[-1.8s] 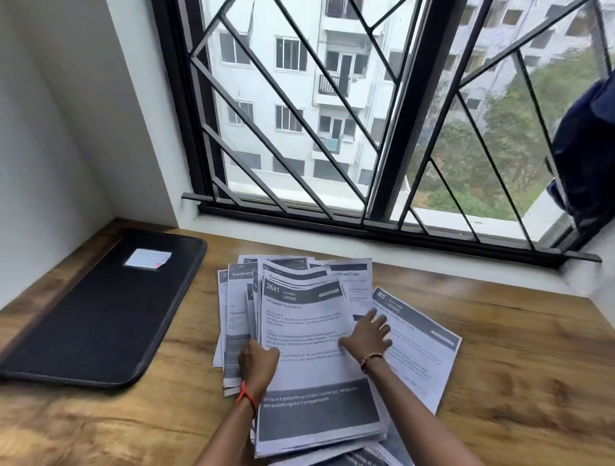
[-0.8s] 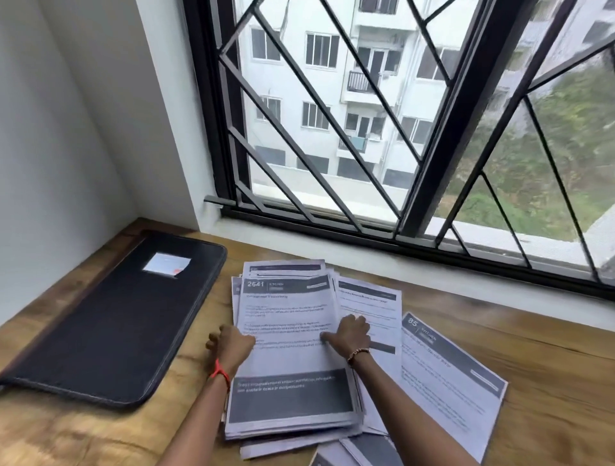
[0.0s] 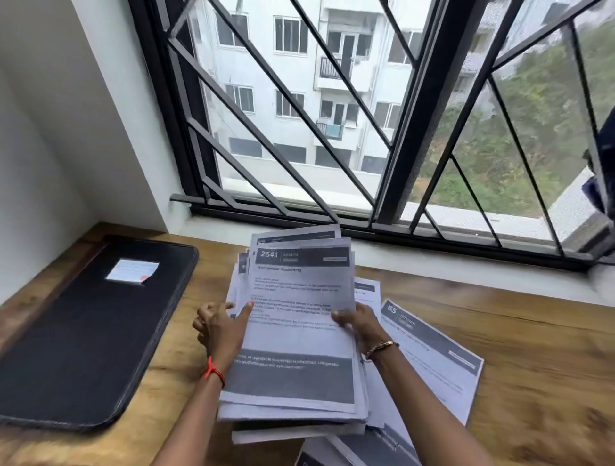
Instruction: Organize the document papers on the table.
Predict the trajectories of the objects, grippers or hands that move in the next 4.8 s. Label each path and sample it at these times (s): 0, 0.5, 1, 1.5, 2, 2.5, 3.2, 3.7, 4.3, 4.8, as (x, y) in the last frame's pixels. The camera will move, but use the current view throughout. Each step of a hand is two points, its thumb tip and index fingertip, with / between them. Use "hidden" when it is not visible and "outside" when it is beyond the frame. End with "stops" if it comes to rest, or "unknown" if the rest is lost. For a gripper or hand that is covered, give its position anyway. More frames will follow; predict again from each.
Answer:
thick stack of printed papers: (296, 329) (332, 340) (314, 328) (276, 331) (279, 333) (346, 346) (408, 399) (391, 407) (372, 438) (373, 401)
printed sheet numbered 2641: (296, 325) (332, 337) (316, 323) (277, 327) (279, 327) (346, 342) (410, 396) (393, 399) (373, 436) (373, 401)
left hand: (252, 304)/(235, 309) (298, 317)/(283, 320) (278, 316)/(280, 303) (242, 310)/(234, 318) (253, 320)/(250, 308) (318, 326)/(318, 317) (351, 374)/(361, 369) (342, 381)/(356, 368) (344, 397)/(325, 394) (344, 368)/(339, 344)
right hand: (328, 322)/(331, 314) (371, 330)/(372, 334) (351, 321)/(359, 295) (311, 316)/(330, 305) (303, 318)/(314, 310) (382, 341)/(392, 329) (452, 410)/(464, 392) (438, 417)/(457, 398) (408, 421)/(440, 431) (411, 397)/(420, 386)

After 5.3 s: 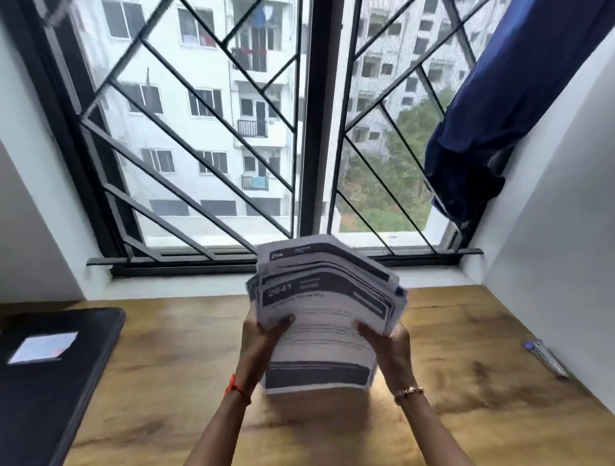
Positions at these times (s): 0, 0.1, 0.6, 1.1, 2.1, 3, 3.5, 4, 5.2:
thick stack of printed papers: (322, 315) (322, 315) (323, 308) (322, 306) (306, 337) (304, 290) (309, 306) (305, 326) (301, 376)
printed sheet numbered 2641: (321, 329) (321, 328) (322, 320) (322, 315) (307, 346) (300, 292) (305, 308) (305, 325) (301, 374)
left hand: (299, 317)/(281, 299) (298, 315)/(284, 304) (298, 320)/(290, 307) (298, 316)/(293, 299) (290, 313)/(291, 312) (281, 279)/(271, 275) (280, 320)/(276, 312) (285, 323)/(280, 312) (265, 365)/(248, 344)
right hand: (351, 324)/(365, 306) (350, 325)/(361, 310) (351, 312)/(360, 302) (308, 232)/(309, 204) (305, 295)/(310, 239) (332, 286)/(341, 275) (334, 305)/(352, 298) (328, 302)/(337, 294) (341, 349)/(359, 341)

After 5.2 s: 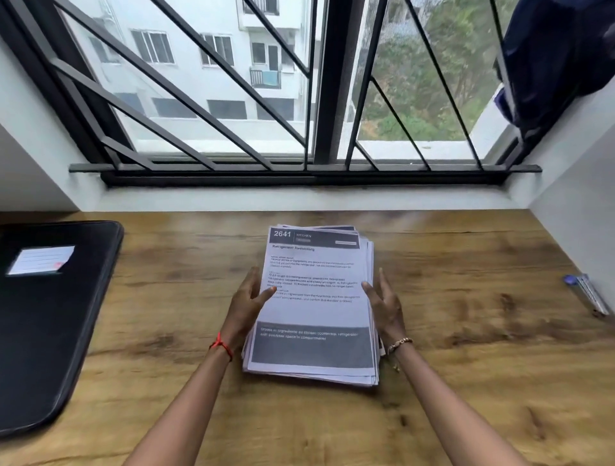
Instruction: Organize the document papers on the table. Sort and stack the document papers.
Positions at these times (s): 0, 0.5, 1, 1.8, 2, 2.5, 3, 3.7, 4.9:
thick stack of printed papers: (313, 302) (314, 295) (314, 290) (314, 293) (314, 289) (313, 292) (307, 297) (309, 299) (296, 304)
printed sheet numbered 2641: (313, 300) (314, 293) (314, 288) (313, 289) (311, 285) (312, 289) (307, 294) (423, 295) (467, 299)
printed sheet with thin dark bands: hidden hidden hidden hidden hidden hidden hidden (315, 299) (300, 302)
left hand: (275, 289)/(257, 266) (283, 270)/(263, 249) (358, 371)/(354, 304) (345, 370)/(331, 301) (301, 277)/(271, 247) (286, 266)/(264, 247) (268, 280)/(251, 271) (278, 298)/(257, 289) (270, 286)/(265, 286)
right hand: (360, 279)/(379, 268) (351, 252)/(357, 244) (315, 230)/(313, 213) (301, 223)/(311, 217) (357, 213)/(356, 216) (348, 243)/(355, 238) (337, 273)/(356, 264) (464, 278)/(461, 273) (327, 301)/(335, 296)

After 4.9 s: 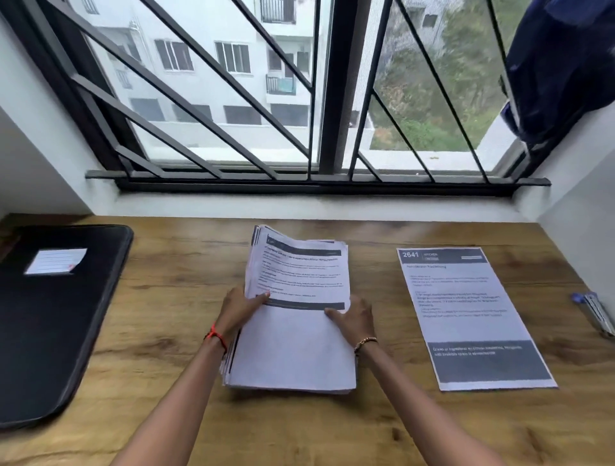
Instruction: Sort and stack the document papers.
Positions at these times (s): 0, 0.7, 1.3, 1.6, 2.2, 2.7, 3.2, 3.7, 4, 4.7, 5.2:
thick stack of printed papers: (293, 312) (257, 303) (254, 325) (237, 327) (225, 322) (222, 318) (191, 331) (155, 348) (142, 368) (203, 381) (172, 404)
printed sheet with thin dark bands: (295, 311) (259, 304) (265, 320) (319, 310) (358, 314) stops
sheet marked WS 14: hidden hidden hidden (242, 321) (241, 316) (235, 309) (272, 297) (289, 284) (261, 301) (189, 255) (189, 255)
sheet marked WS 15: hidden hidden hidden hidden hidden hidden (200, 320) (180, 334) (171, 352) (221, 364) (250, 335)
left hand: (268, 294)/(264, 293) (223, 291)/(216, 278) (211, 312)/(220, 306) (211, 319)/(215, 311) (184, 318)/(189, 309) (180, 313)/(188, 302) (167, 320)/(173, 309) (93, 358)/(103, 344) (76, 383)/(86, 365) (159, 376)/(170, 356) (151, 379)/(166, 369)
right hand: (324, 310)/(333, 306) (295, 310)/(307, 285) (314, 305)/(315, 300) (364, 295)/(360, 296) (406, 304)/(406, 283) (269, 297)/(283, 296) (315, 287)/(307, 297) (327, 279)/(324, 274) (277, 297)/(287, 294) (234, 338)/(224, 335) (288, 296)/(286, 305)

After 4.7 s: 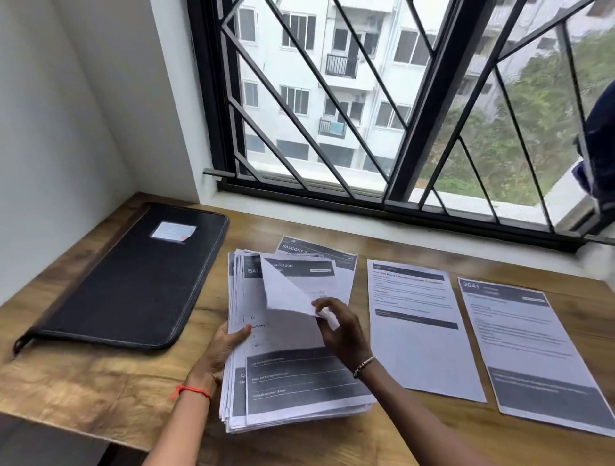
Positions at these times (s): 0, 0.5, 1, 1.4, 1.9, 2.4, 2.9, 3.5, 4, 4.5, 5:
thick stack of printed papers: (288, 346) (258, 360) (219, 327) (241, 317) (265, 310) (313, 299) (366, 303) (402, 367) (415, 384) (415, 387) (413, 381)
sheet marked WS 15: (296, 341) (321, 323) (345, 300) (319, 294) (266, 303) stops
bunch of sheets headed 2754: hidden (251, 327) (223, 327) (246, 315) (267, 310) (316, 299) (363, 308) (399, 376) (414, 395) (417, 397) (413, 392)
left hand: (262, 328)/(260, 322) (243, 337)/(258, 329) (172, 329)/(183, 315) (198, 314)/(204, 302) (230, 303)/(230, 297) (288, 301)/(278, 282) (334, 320)/(337, 299) (371, 390)/(372, 361) (379, 394)/(372, 365) (392, 407)/(375, 370) (374, 390)/(365, 359)
right hand: (320, 314)/(316, 308) (362, 294)/(360, 301) (384, 278)/(379, 278) (335, 270)/(332, 272) (315, 257)/(320, 264) (342, 284)/(350, 270) (397, 319)/(406, 297) (443, 389)/(453, 374) (510, 348)/(565, 326) (528, 346)/(525, 340) (534, 354)/(521, 343)

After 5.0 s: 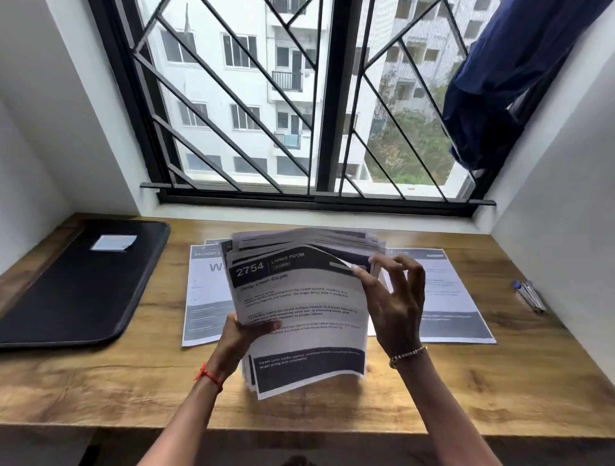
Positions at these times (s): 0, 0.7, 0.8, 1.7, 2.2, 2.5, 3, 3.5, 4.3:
thick stack of printed papers: (304, 309) (303, 308) (303, 306) (301, 307) (301, 307) (299, 306) (295, 315) (293, 324) (292, 331)
bunch of sheets headed 2754: (304, 317) (302, 314) (301, 313) (300, 314) (300, 315) (301, 315) (296, 314) (292, 320) (394, 301)
left hand: (285, 329)/(278, 308) (278, 325)/(277, 305) (281, 325)/(276, 305) (285, 328)/(277, 305) (285, 328)/(282, 306) (285, 324)/(279, 306) (274, 313)/(273, 303) (274, 319)/(271, 316) (269, 310)/(268, 315)
right hand: (367, 266)/(359, 260) (351, 275)/(352, 273) (352, 275)/(354, 272) (346, 285)/(355, 264) (347, 285)/(347, 281) (335, 292)/(347, 275) (327, 289)/(328, 286) (317, 313)/(320, 300) (418, 286)/(410, 278)

